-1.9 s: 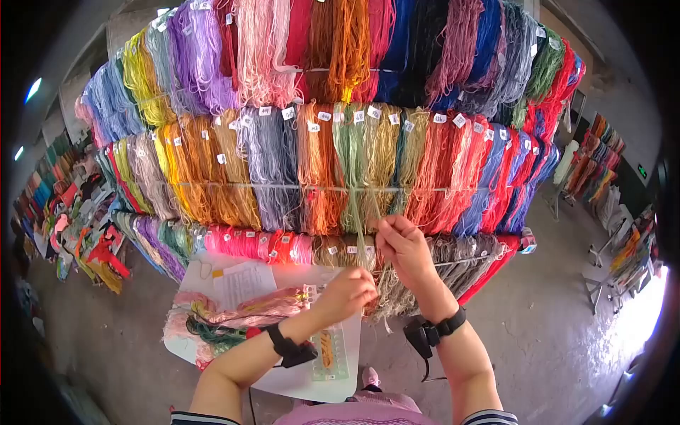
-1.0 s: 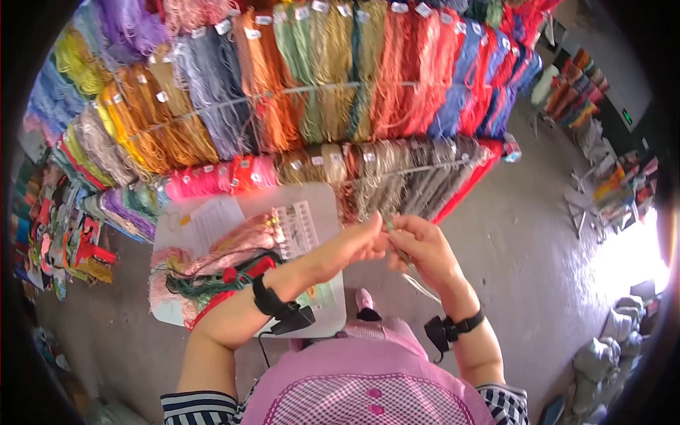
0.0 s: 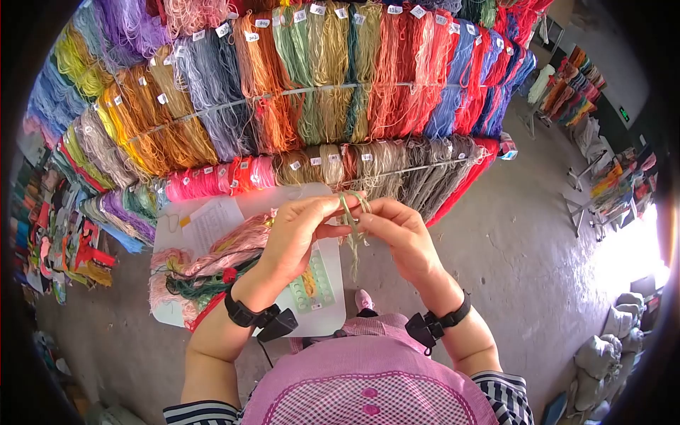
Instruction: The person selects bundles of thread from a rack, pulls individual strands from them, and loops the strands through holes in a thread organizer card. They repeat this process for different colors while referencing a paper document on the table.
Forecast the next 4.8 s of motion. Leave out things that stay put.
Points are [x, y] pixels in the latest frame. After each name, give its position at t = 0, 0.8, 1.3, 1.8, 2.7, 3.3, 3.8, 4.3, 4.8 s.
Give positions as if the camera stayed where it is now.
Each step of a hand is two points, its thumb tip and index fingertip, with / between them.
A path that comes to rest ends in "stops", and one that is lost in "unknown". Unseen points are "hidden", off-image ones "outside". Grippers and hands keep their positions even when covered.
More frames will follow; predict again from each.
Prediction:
sage green thread strands: [352, 221] [365, 216] [385, 217] [376, 219] [422, 232] [363, 249] [316, 279] [323, 282] [308, 285]
green thread organizer card: [312, 284] [312, 284] [312, 284] [312, 284] [312, 284] [312, 284] [314, 275] [316, 270] [309, 270]
left hand: [333, 199]/[354, 197] [324, 121]/[320, 114] [294, 52]/[292, 55] [280, 57]/[281, 57] [297, 210]/[299, 195] [284, 292]/[286, 294] [300, 293]/[302, 286] [295, 286]/[301, 287] [275, 292]/[291, 285]
right hand: [369, 217]/[358, 212] [381, 198]/[376, 205] [390, 198]/[390, 203] [379, 202]/[379, 205] [435, 232]/[434, 234] [352, 255]/[350, 252] [309, 282]/[313, 280] [309, 290]/[311, 276] [302, 290]/[306, 274]

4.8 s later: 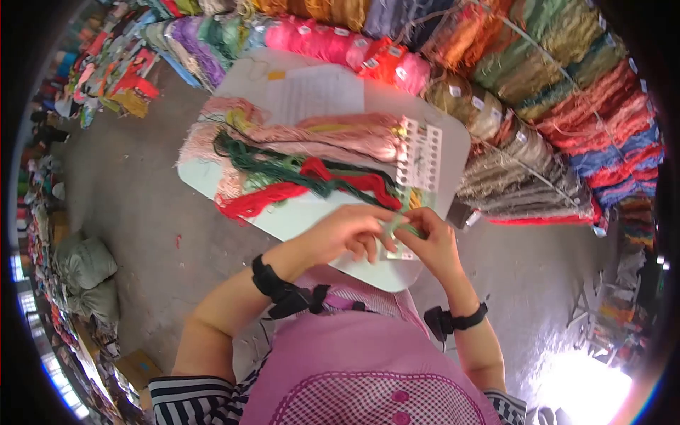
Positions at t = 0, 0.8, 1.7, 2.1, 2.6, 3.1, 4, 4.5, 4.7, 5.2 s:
sage green thread strands: [397, 225] [314, 216] [306, 193] stops
green thread organizer card: [412, 212] [410, 215] [407, 221] [379, 226] [365, 221] stops
pink thread bundle: [303, 136] [303, 136] [313, 146] [316, 140] [312, 127] [325, 137] stops
red thread bundle: [313, 175] [313, 175] [313, 175] [313, 175] [295, 165] [302, 167] stops
dark green thread bundle: [287, 172] [287, 172] [292, 164] [276, 154] [261, 148] [305, 137] stops
left hand: [377, 224]/[397, 225] [242, 186]/[238, 215] [286, 143]/[284, 111] [277, 134]/[279, 103] [237, 154]/[255, 129] outside outside unknown
right hand: [398, 234]/[409, 217] [395, 236]/[409, 225] [402, 225]/[405, 218] [372, 226]/[375, 219] [351, 212]/[358, 212] [387, 228]/[391, 224] [422, 237]/[420, 234] stops

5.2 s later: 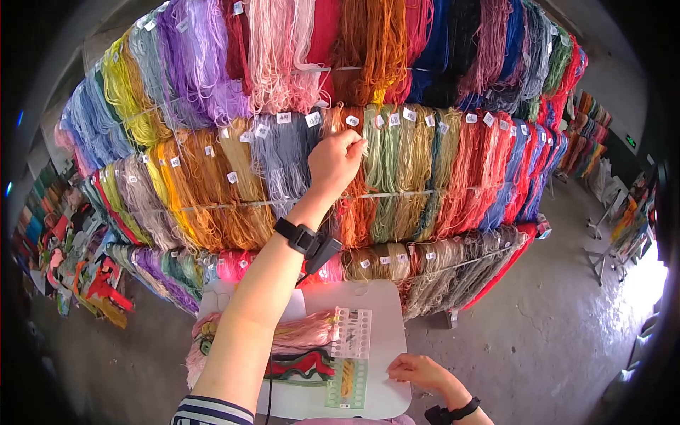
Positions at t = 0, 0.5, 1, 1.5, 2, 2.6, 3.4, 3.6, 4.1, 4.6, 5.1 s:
pale green thread strands: [367, 143] [361, 146] [363, 150] [361, 179] [349, 250] [433, 284] [374, 377] [357, 356] [350, 349] [363, 354] [367, 355]
left hand: [364, 138]/[357, 142] [356, 158]/[351, 162] [360, 154]/[357, 161] [361, 202]/[360, 210] [362, 329]/[352, 324] [270, 331]/[266, 330] [365, 366]/[381, 366] [325, 324]/[364, 324] [340, 345]/[352, 341] [342, 334]/[361, 339] [337, 326]/[361, 329]
right hand: [392, 374]/[392, 372] [387, 364]/[388, 359] [385, 364]/[385, 358] [387, 351]/[386, 349] [404, 278]/[403, 282] [425, 356]/[423, 357] [390, 354]/[391, 351] [366, 355]/[367, 346] [356, 355]/[352, 348] [379, 356]/[372, 348] [378, 360]/[372, 347]

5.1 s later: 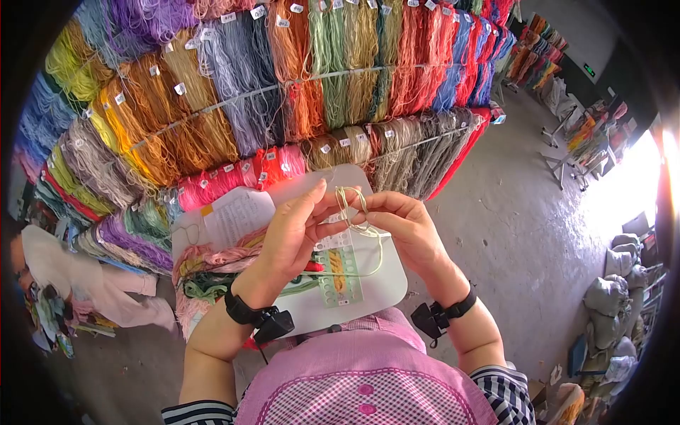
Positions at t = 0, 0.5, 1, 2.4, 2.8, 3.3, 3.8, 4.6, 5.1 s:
pale green thread strands: [356, 212] [353, 204] [405, 200] [403, 217] [405, 216] [399, 207] [392, 194] [472, 287] [453, 297]
left hand: [318, 183]/[343, 185] [316, 177]/[349, 185] [310, 115]/[315, 105] [296, 42]/[301, 49] [306, 45]/[303, 49] [296, 49]/[291, 54] [362, 147]/[361, 145] [281, 266]/[286, 264] [318, 297]/[323, 293]
right hand: [370, 216]/[358, 205] [354, 215]/[344, 204] [439, 166]/[433, 168] [418, 185]/[414, 188] [417, 187]/[412, 190] unknown

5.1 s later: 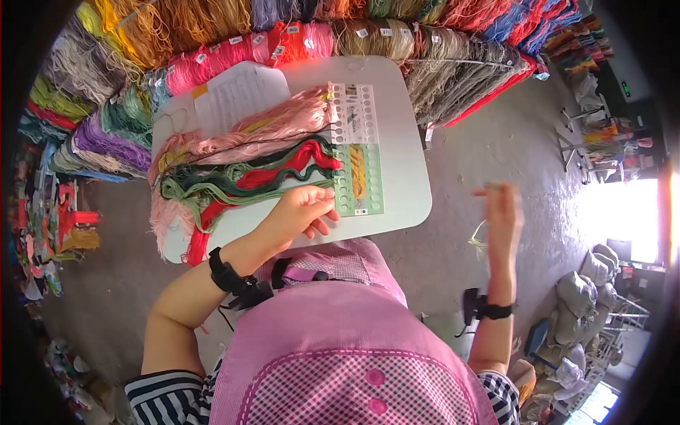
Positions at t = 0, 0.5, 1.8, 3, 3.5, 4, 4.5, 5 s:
pale green thread strands: [478, 234] [359, 195] [356, 199] [263, 205] [273, 208] stops
pink thread bundle: [250, 133] [250, 133] [250, 133] [250, 133] [243, 148] [247, 150] stops
dark green thread bundle: [234, 177] [234, 177] [234, 177] [234, 177] [241, 192] [239, 192] stops
left hand: [331, 203]/[336, 198] [336, 198]/[344, 193] [350, 216]/[364, 204] [172, 183]/[172, 172] [210, 178]/[196, 155] [223, 175]/[209, 143] [225, 172]/[212, 140] [227, 169]/[214, 137]
right hand: [491, 191]/[488, 187] [351, 202]/[357, 190] [350, 199]/[366, 180] [351, 222]/[360, 194] [351, 205]/[362, 144] [346, 205]/[361, 145] [317, 177]/[306, 109] [317, 181]/[288, 118]

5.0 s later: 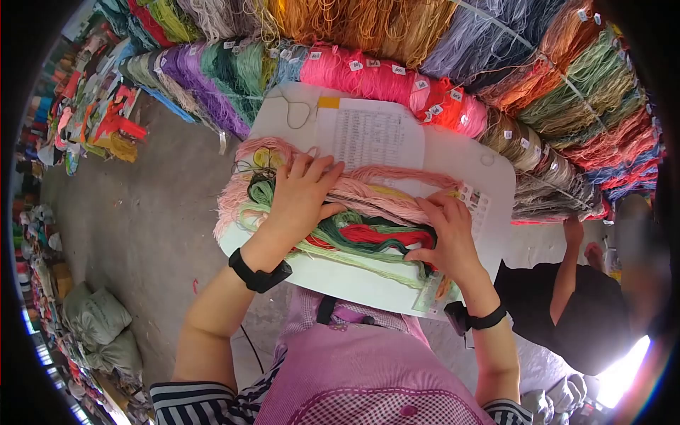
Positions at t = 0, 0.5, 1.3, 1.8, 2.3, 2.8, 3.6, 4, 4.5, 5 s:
peach thread strands: hidden hidden hidden hidden [577, 27] [577, 25] [593, 40] [606, 61] [502, 264] [568, 274]
white thread organizer card: [472, 212] [472, 217] [465, 195] [466, 206] stops
pink thread bundle: [367, 193] [367, 199] [379, 191] [410, 191] stops
dark green thread bundle: [335, 228] [335, 231] [371, 232] stops
left hand: [339, 205]/[341, 166] [339, 207]/[342, 170] [403, 172]/[421, 135] unknown
right hand: [415, 259]/[424, 194] [408, 267]/[427, 202] [421, 251]/[435, 193] [496, 237]/[497, 213] [592, 40]/[587, 32] [589, 45]/[594, 41] [600, 62]/[597, 58] [614, 84]/[605, 77] [498, 317]/[497, 321] [600, 251]/[594, 226]

